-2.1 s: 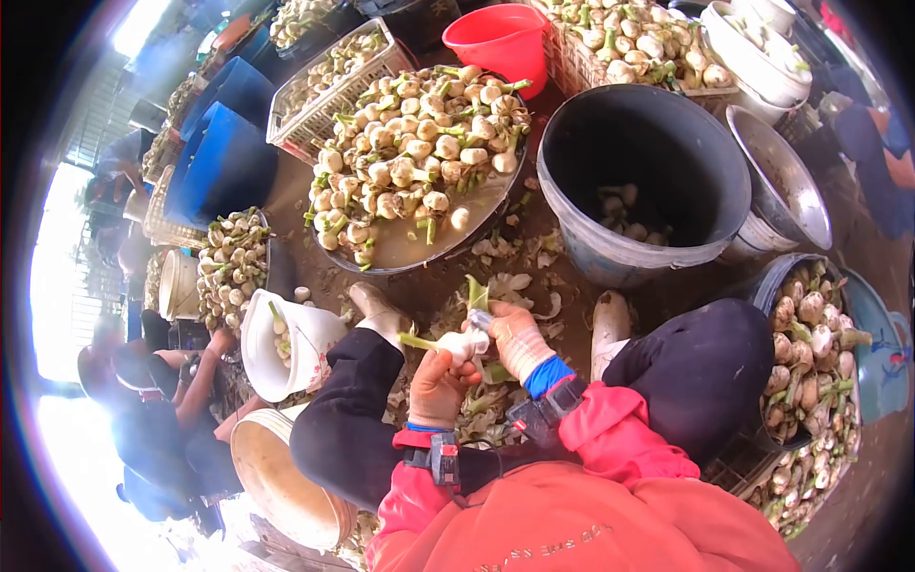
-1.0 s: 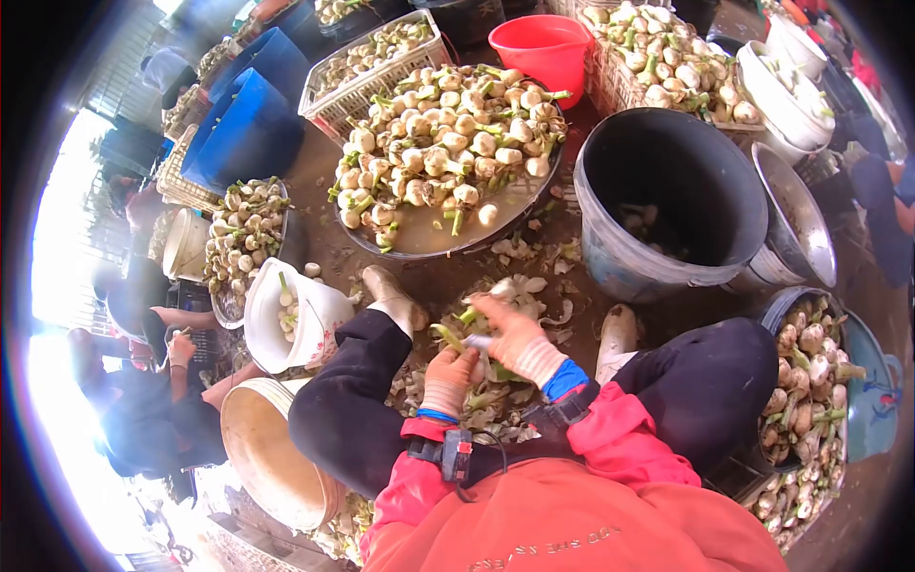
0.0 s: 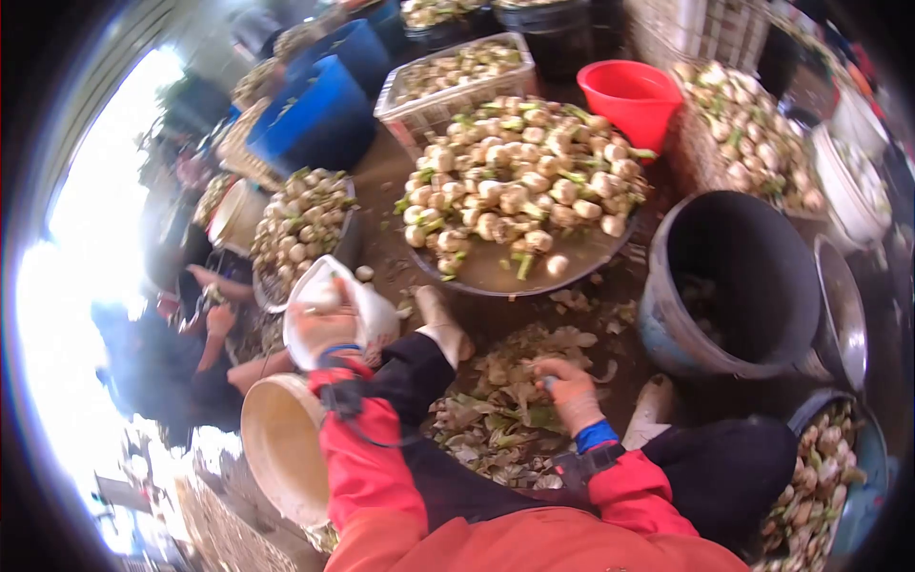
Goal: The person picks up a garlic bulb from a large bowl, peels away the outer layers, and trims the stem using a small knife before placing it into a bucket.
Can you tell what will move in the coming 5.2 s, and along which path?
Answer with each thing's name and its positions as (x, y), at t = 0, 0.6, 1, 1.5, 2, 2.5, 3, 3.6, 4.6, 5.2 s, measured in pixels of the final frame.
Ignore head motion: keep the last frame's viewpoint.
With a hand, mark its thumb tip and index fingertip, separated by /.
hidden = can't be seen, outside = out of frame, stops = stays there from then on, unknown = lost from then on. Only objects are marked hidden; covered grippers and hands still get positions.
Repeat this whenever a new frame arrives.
small knife: (548, 380) (524, 380) (558, 347) (538, 379) (535, 380) (559, 366) (559, 370) (540, 382) (566, 369) (638, 360)
garlic bulb with green stem: (539, 240) (554, 228) (526, 310) (527, 392) (510, 387) (527, 366) (534, 404) (521, 399) (495, 376) (621, 324)
left hand: (297, 304)/(315, 283) (561, 242)/(541, 227) (530, 314)/(526, 293) (536, 400)/(526, 367) (518, 395)/(508, 368) (506, 372)/(498, 361) (522, 417)/(542, 392) (518, 393)/(519, 371) (468, 372)/(480, 375) (433, 364)/(452, 374)
right hand: (544, 379)/(540, 367) (525, 378)/(523, 369) (555, 345)/(551, 333) (536, 377)/(533, 357) (535, 380)/(530, 361) (555, 369)/(550, 344) (552, 372)/(551, 358) (543, 390)/(533, 366) (557, 374)/(555, 358) (638, 349)/(607, 311)

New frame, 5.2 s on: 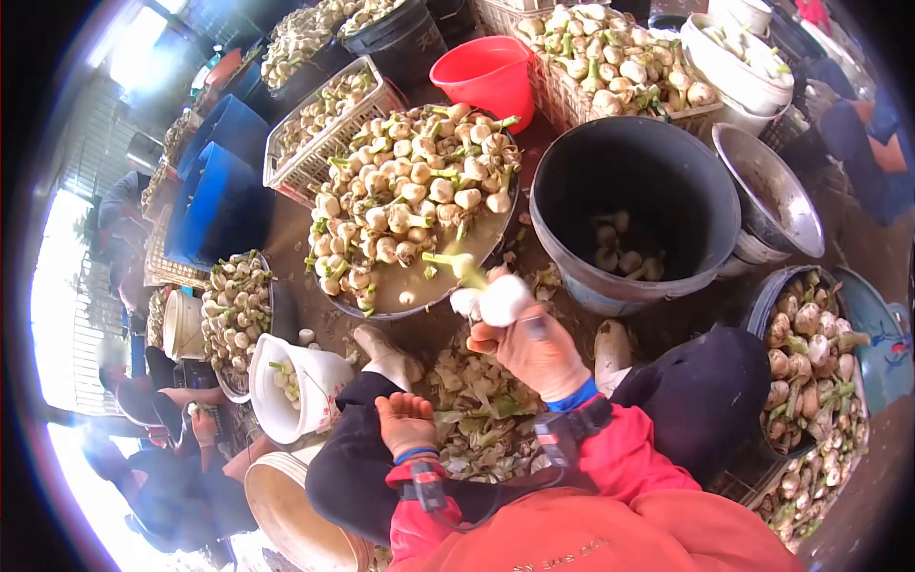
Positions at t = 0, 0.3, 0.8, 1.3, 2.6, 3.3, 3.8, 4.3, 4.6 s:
small knife: (535, 327) (508, 322) (482, 364) (469, 358) (474, 369) (517, 337) (498, 357) (470, 444) (468, 401)
garlic bulb with green stem: (503, 300) (640, 215) hidden hidden hidden hidden hidden hidden hidden
garlic bulb with green stem: (463, 266) (463, 266) (462, 257) (455, 377) (452, 385) (461, 411) (417, 407) (423, 405) (428, 403)
left hand: (375, 397)/(396, 400) (437, 289)/(434, 282) (474, 258)/(460, 251) (474, 385)/(439, 345) (422, 384)/(454, 384) (439, 400)/(448, 387) (393, 398)/(411, 392) (415, 398)/(426, 391) (416, 395)/(429, 386)
right hand: (526, 318)/(488, 292) (504, 316)/(484, 341) (478, 365)/(473, 359) (473, 355)/(465, 328) (477, 376)/(462, 352) (509, 336)/(509, 321) (498, 355)/(496, 339) (466, 444)/(465, 438) (474, 403)/(469, 394)

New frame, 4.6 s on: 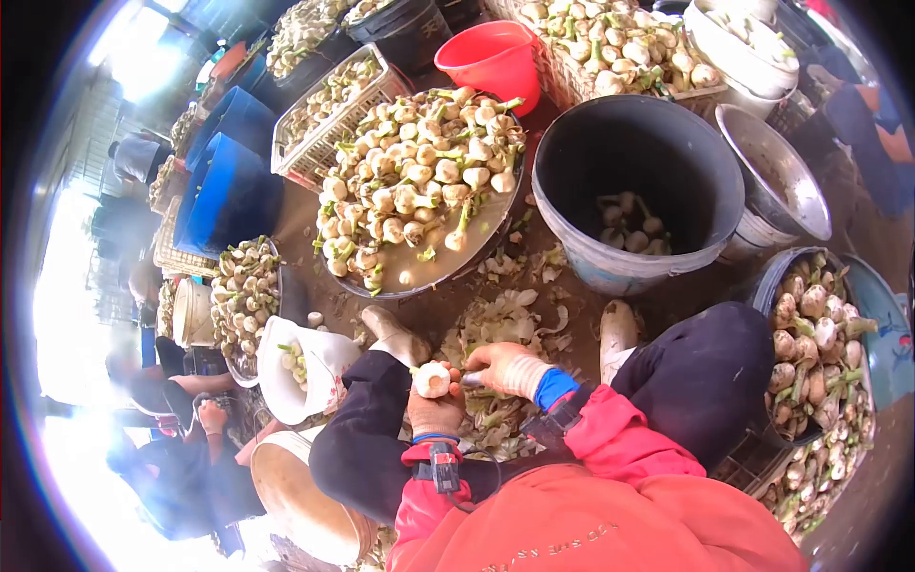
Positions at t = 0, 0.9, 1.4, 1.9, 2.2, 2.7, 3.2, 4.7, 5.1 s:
small knife: (472, 378) (471, 343) (481, 318) (484, 339) (472, 345) (480, 336) (522, 304) (481, 372) (479, 365)
garlic bulb with green stem: (456, 240) (460, 235) (464, 337) (462, 359) (459, 358) (451, 354) (437, 375) (454, 283) hidden
garlic bulb with green stem: hidden hidden hidden (456, 247) (456, 247) (456, 247) (456, 247) (456, 247) (435, 248)
left hand: (420, 372)/(433, 363) (475, 240)/(464, 231) (470, 333)/(461, 315) (456, 368)/(445, 341) (439, 366)/(452, 342) (428, 355)/(450, 352) (415, 366)/(422, 360) (420, 284)/(441, 270) (445, 242)/(440, 247)
right hand: (477, 379)/(472, 371) (471, 345)/(469, 340) (478, 316)/(477, 296) (478, 340)/(466, 321) (473, 343)/(463, 332) (477, 338)/(467, 324) (510, 308)/(510, 300) (481, 372)/(475, 362) (479, 361)/(474, 354)

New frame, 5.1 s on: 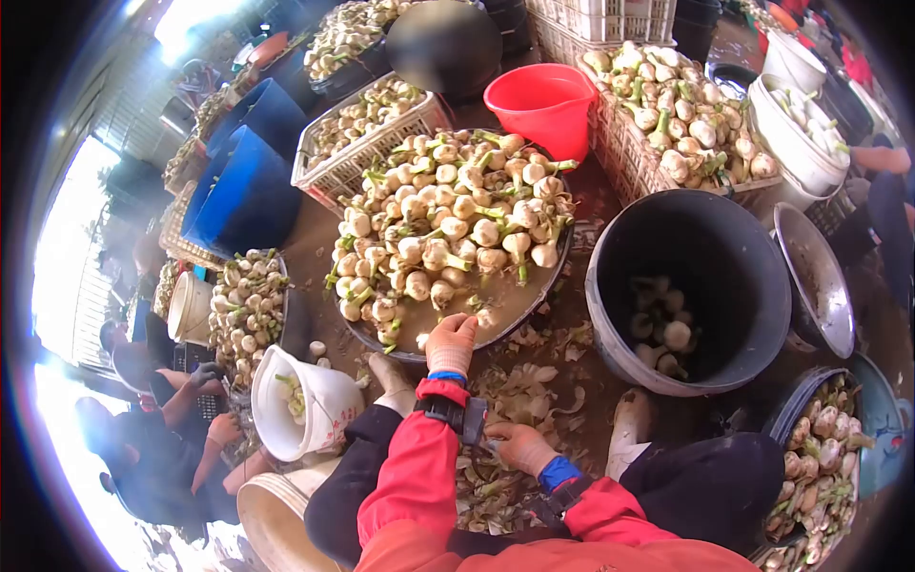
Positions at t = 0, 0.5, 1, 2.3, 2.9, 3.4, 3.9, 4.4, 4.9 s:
small knife: (492, 445) (498, 425) (502, 436) (490, 453) (514, 439) (540, 407) (488, 446) (483, 446) (512, 408)
garlic bulb with green stem: (465, 322) (482, 337) (486, 450) (463, 443) (466, 473) (451, 454) (222, 550) hidden hidden
garlic bulb with green stem: (423, 340) (423, 340) (423, 340) (423, 340) (423, 340) (423, 340) (423, 340) (428, 332) (477, 398)
left hand: (476, 317)/(469, 319) (476, 344)/(478, 327) (501, 461)/(479, 427) (467, 437)/(459, 423) (458, 458)/(457, 447) (423, 448)/(439, 443) (233, 520)/(222, 477) (442, 332)/(429, 322) (483, 406)/(478, 379)
right hand: (493, 442)/(488, 432) (496, 424)/(496, 415) (497, 435)/(494, 414) (485, 453)/(475, 435) (511, 437)/(514, 417) (534, 409)/(533, 393) (507, 456)/(486, 441) (499, 448)/(484, 440) (506, 408)/(505, 394)

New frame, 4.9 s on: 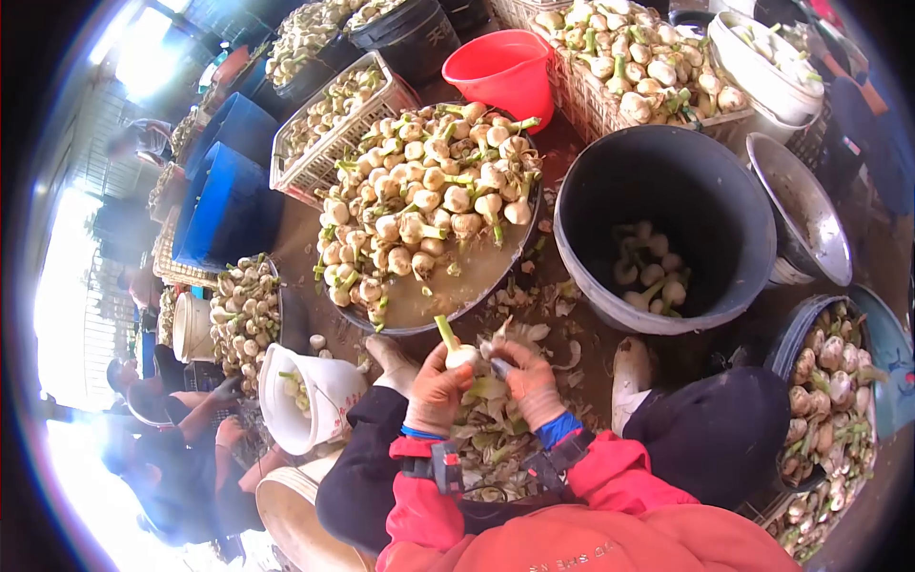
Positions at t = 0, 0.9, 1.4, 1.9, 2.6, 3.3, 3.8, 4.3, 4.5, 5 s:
small knife: (500, 366) (492, 401) (472, 418) (477, 416) (481, 416) (485, 416) (477, 417) (496, 391) (471, 418) (487, 402)
garlic bulb with green stem: (462, 359) (465, 407) (450, 406) (465, 390) (451, 402) (448, 425) (459, 424) (431, 418) (454, 419) (457, 418)
left hand: (467, 365)/(461, 340) (449, 410)/(453, 390) (417, 393)/(427, 377) (458, 392)/(458, 375) (454, 401)/(446, 384) (418, 414)/(450, 415) (443, 409)/(458, 412) (406, 413)/(425, 412) (431, 411)/(441, 412) (429, 417)/(440, 406)
right hand: (494, 367)/(492, 353) (489, 402)/(474, 377) (464, 418)/(462, 408) (475, 420)/(466, 401) (469, 423)/(460, 413) (485, 410)/(475, 384) (472, 419)/(459, 396) (488, 392)/(481, 368) (474, 419)/(464, 393) (493, 404)/(481, 382)

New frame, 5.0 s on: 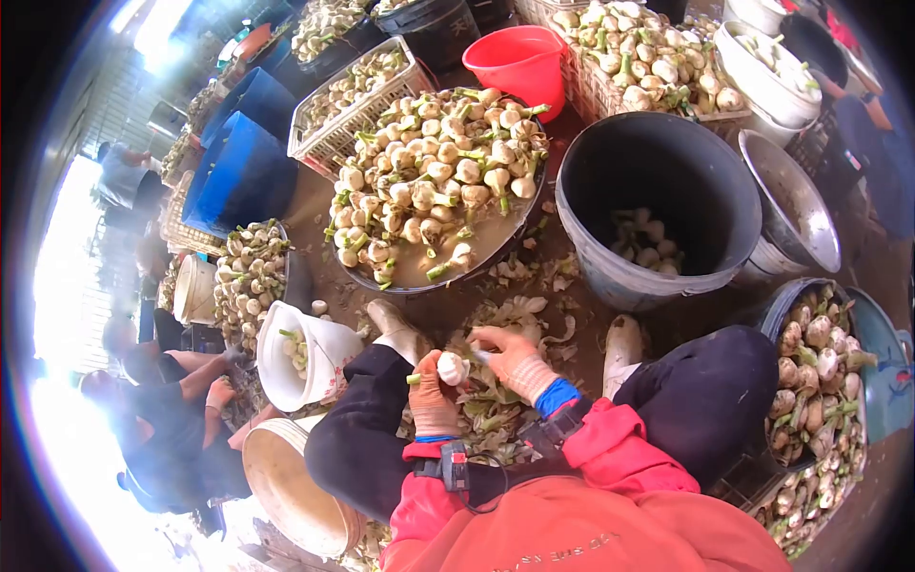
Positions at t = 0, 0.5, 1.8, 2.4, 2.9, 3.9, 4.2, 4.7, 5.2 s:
small knife: (483, 355) (480, 360) (494, 363) (492, 353) (490, 346) (487, 361) (484, 359) (490, 340) (501, 330)
garlic bulb with green stem: (453, 368) (468, 365) (210, 464) hidden hidden hidden hidden hidden hidden
garlic bulb with green stem: (462, 253) (462, 253) (462, 253) (459, 243) (459, 265) (468, 375) (452, 371) (472, 364) (472, 338)
left hand: (427, 362)/(438, 354) (463, 369)/(455, 354) (228, 476)/(217, 416) (474, 251)/(458, 246) (453, 275)/(456, 252) (483, 385)/(460, 354) (428, 362)/(444, 350) (498, 381)/(446, 341) (453, 352)/(442, 343)
right hand: (489, 357)/(478, 335) (481, 360)/(472, 335) (492, 364)/(488, 359) (477, 366)/(472, 358) (492, 349)/(488, 340) (480, 361)/(471, 344) (480, 360)/(469, 340) (484, 342)/(476, 331) (494, 338)/(487, 317)

